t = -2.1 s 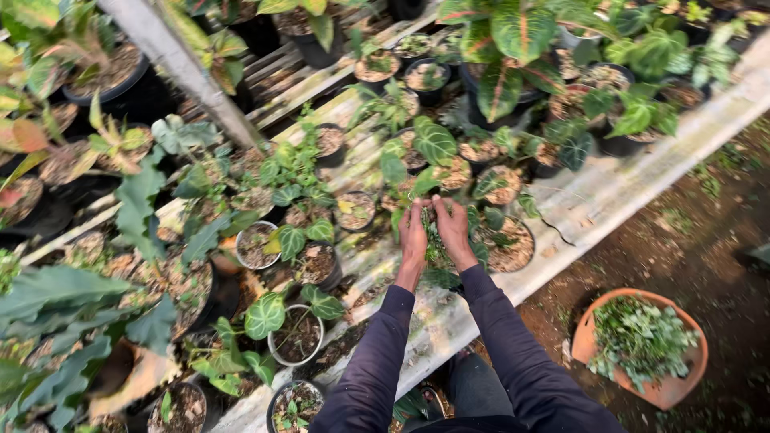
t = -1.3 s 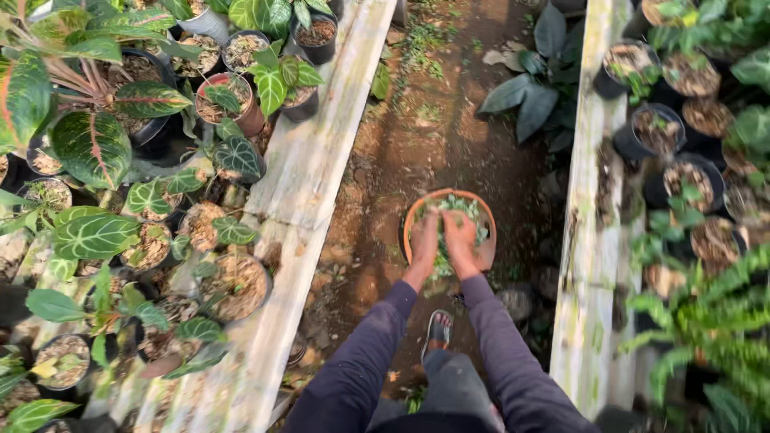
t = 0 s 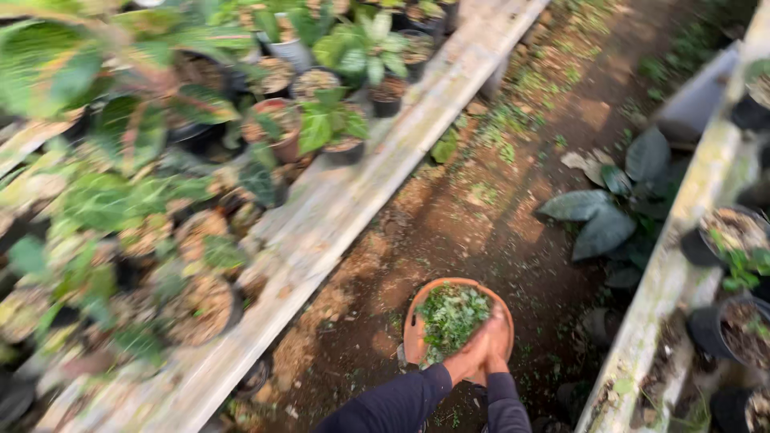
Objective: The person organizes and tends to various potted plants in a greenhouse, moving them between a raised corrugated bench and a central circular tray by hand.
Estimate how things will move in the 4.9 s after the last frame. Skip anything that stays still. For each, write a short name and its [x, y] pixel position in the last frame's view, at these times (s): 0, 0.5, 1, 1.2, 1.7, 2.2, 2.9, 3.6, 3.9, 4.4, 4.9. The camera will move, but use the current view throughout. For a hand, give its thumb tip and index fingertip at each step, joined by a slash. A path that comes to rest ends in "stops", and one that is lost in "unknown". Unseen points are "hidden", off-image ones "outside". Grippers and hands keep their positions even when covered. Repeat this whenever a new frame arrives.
left hand: [490, 314]/[494, 320] [301, 341]/[299, 313] outside outside outside outside outside outside outside outside outside
right hand: [497, 307]/[488, 303] [306, 322]/[293, 321] outside outside outside outside/[4, 290] outside/[31, 247] outside outside outside outside/[46, 420]

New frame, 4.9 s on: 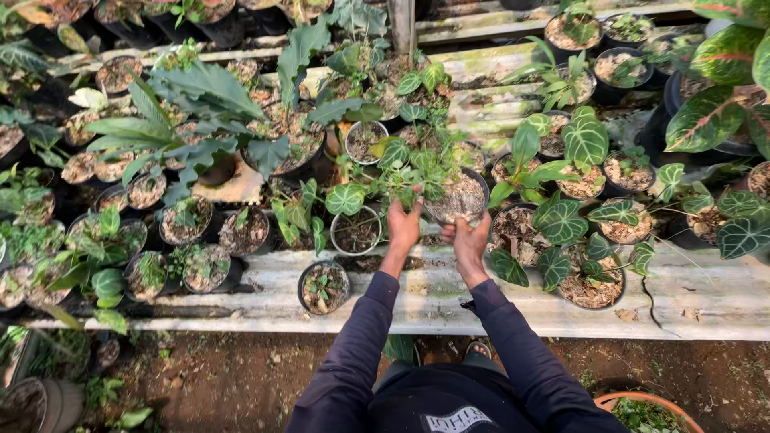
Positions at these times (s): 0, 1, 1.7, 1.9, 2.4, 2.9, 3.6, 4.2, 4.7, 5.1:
small black pot with wood-chip mulch: [456, 197] [460, 255] [450, 253] [451, 255] [450, 256] [449, 260] [443, 261] stops
leafy clump of pale green trailing weeds: [415, 172] [436, 234] [482, 234] [485, 237] [480, 236] [478, 240] [472, 241] [470, 240] [473, 243] [470, 230]
left hand: [420, 200]/[416, 188] [423, 260]/[432, 247] [434, 277]/[434, 265] [442, 267]/[437, 246] [438, 255]/[437, 244] [438, 249]/[439, 241] [428, 260]/[435, 249] stops
right hand: [459, 220]/[485, 209] [451, 263]/[454, 239] [458, 242]/[459, 242] [459, 239]/[456, 245] [458, 243]/[457, 251] [456, 251]/[461, 265] [451, 250]/[461, 251] [440, 259]/[450, 264] [444, 264]/[457, 263] [443, 248]/[460, 257]

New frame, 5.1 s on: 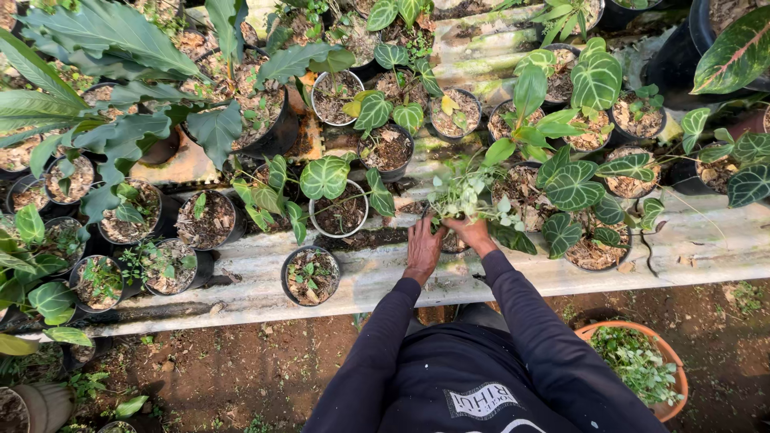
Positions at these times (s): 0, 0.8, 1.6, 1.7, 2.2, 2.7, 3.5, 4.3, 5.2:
small black pot with wood-chip mulch: [449, 231] [447, 226] [447, 228] [446, 227] [447, 227] [443, 230] [442, 235] [473, 130] [483, 18]
leafy clump of pale green trailing weeds: [469, 192] [473, 187] [467, 183] [460, 181] [476, 163] [477, 157] [380, 152] [399, 109] [436, 18]
left hand: [436, 237]/[444, 223] [435, 240]/[444, 226] [438, 239]/[444, 228] [436, 238]/[443, 226] [436, 242]/[444, 229] [429, 214]/[429, 199] [389, 173]/[381, 162] [406, 131]/[401, 126] [451, 30]/[441, 35]
right hand: [444, 218]/[461, 225] [450, 209]/[456, 209] [449, 203]/[458, 210] [449, 203]/[457, 209] [455, 190]/[463, 198] [456, 191]/[464, 195] [456, 244]/[461, 257] [491, 156]/[483, 160] [494, 31]/[485, 45]

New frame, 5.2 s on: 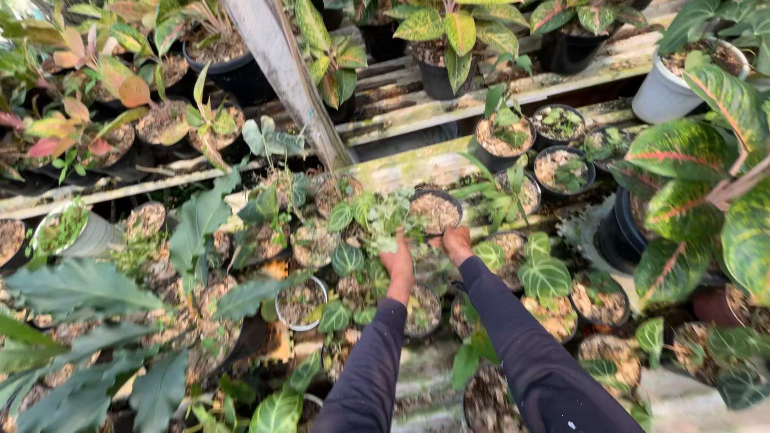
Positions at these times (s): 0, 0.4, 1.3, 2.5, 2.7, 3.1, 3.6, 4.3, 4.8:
small black pot with wood-chip mulch: [433, 214] [441, 191] stops
leafy clump of pale green trailing weeds: [387, 219] [379, 233] [470, 228] outside outside outside outside outside outside
left hand: [401, 230]/[395, 230] [394, 233]/[388, 235] [487, 273]/[463, 252] outside outside outside outside outside [581, 419]/[582, 394]
right hand: [448, 221]/[442, 231] [453, 204]/[449, 204] [485, 301]/[479, 243] outside outside outside outside outside [634, 429]/[627, 405]

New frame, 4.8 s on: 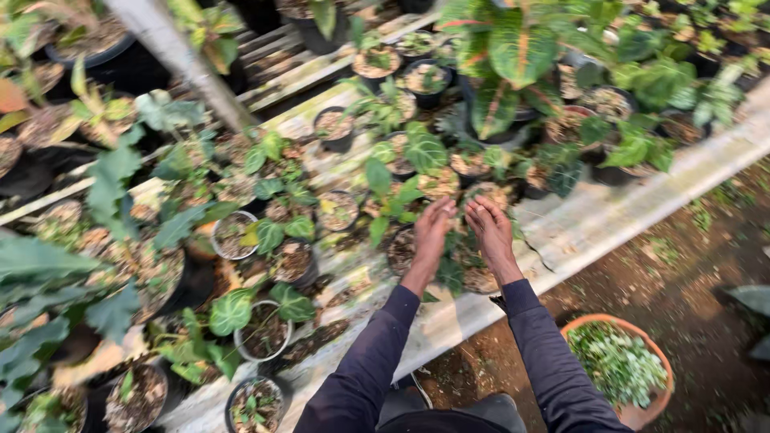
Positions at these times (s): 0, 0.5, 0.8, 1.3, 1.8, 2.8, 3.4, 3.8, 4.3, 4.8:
small pot with long narrow-leaved plant: [390, 108] [390, 108] [390, 108] [399, 107] [402, 98] [356, 279] [371, 310] [363, 320] [358, 318] [359, 313]
left hand: [448, 212]/[448, 201] [348, 197]/[353, 195] [354, 143]/[355, 137] [385, 126]/[378, 124] [390, 114]/[382, 113] [310, 297]/[320, 287] [368, 344]/[361, 341] [347, 349]/[321, 341] [370, 346]/[361, 345] [351, 342]/[326, 338]
right hand: [481, 207]/[476, 199] [398, 176]/[397, 167] [402, 127]/[401, 123] [417, 110]/[421, 107] [419, 107]/[417, 102] [372, 278]/[374, 277] [386, 327]/[398, 314] [374, 334]/[380, 328] [386, 330]/[383, 312] [380, 319]/[385, 306]

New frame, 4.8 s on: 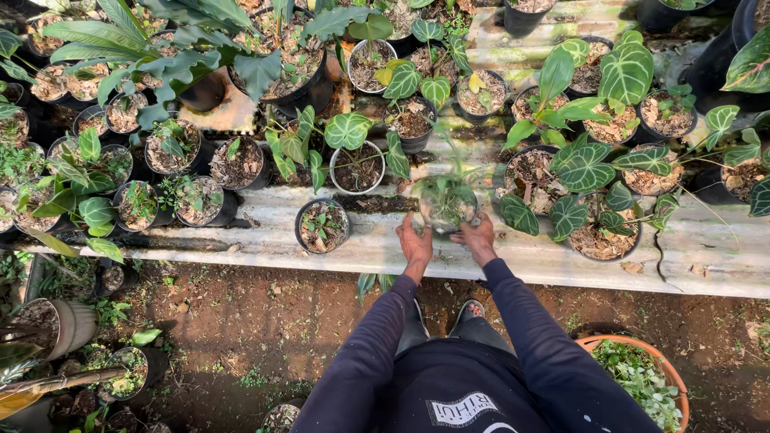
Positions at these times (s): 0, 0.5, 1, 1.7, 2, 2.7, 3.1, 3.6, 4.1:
small pot with long narrow-leaved plant: [446, 204] [448, 174] [458, 142] [447, 208] [447, 213] [449, 210] [447, 211] stops
left hand: [427, 225]/[407, 209] [423, 188]/[422, 177] [422, 145]/[423, 125] [419, 212]/[416, 203] [418, 217]/[417, 198] [448, 222]/[435, 202] [442, 216]/[432, 205] [432, 211]/[424, 207] [434, 209]/[424, 207]
right hand: [462, 220]/[471, 211] [465, 195]/[482, 181] [481, 146]/[493, 129] [457, 205]/[463, 202] [459, 206]/[458, 200] [455, 209]/[456, 198] [454, 213]/[455, 210] stops

